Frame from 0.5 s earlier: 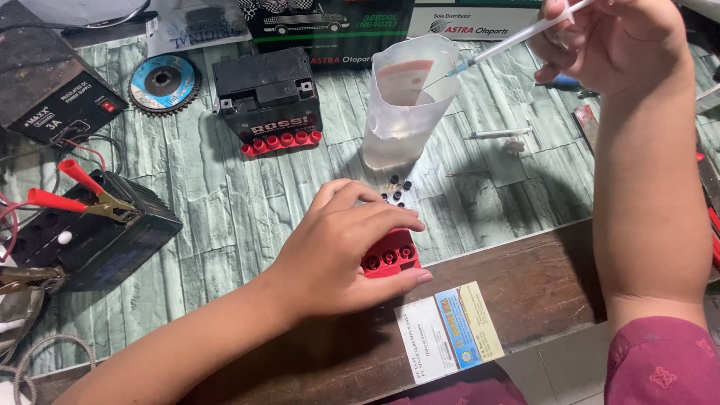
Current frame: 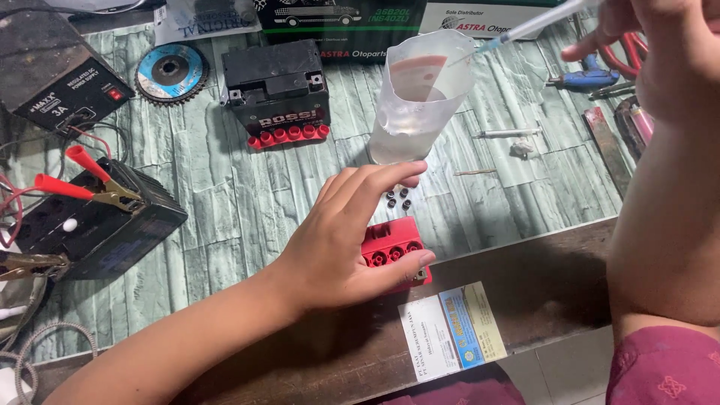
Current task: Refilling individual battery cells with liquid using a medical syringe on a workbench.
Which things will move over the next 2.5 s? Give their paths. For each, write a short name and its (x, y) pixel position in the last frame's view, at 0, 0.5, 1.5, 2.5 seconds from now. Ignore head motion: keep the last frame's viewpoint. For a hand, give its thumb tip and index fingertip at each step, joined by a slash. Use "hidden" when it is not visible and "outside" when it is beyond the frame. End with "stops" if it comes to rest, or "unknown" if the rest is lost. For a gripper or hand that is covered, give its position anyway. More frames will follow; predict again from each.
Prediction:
thin syringe with blue needle hub: (540, 23) (508, 183) (446, 213) (435, 244)
left hand: (430, 259)/(420, 171) (391, 227)/(412, 168) (408, 236)/(419, 227) (421, 259)/(418, 247)
right hand: outside/(613, 24) (564, 105)/(531, 133) (447, 193)/(448, 196) (438, 260)/(418, 230)

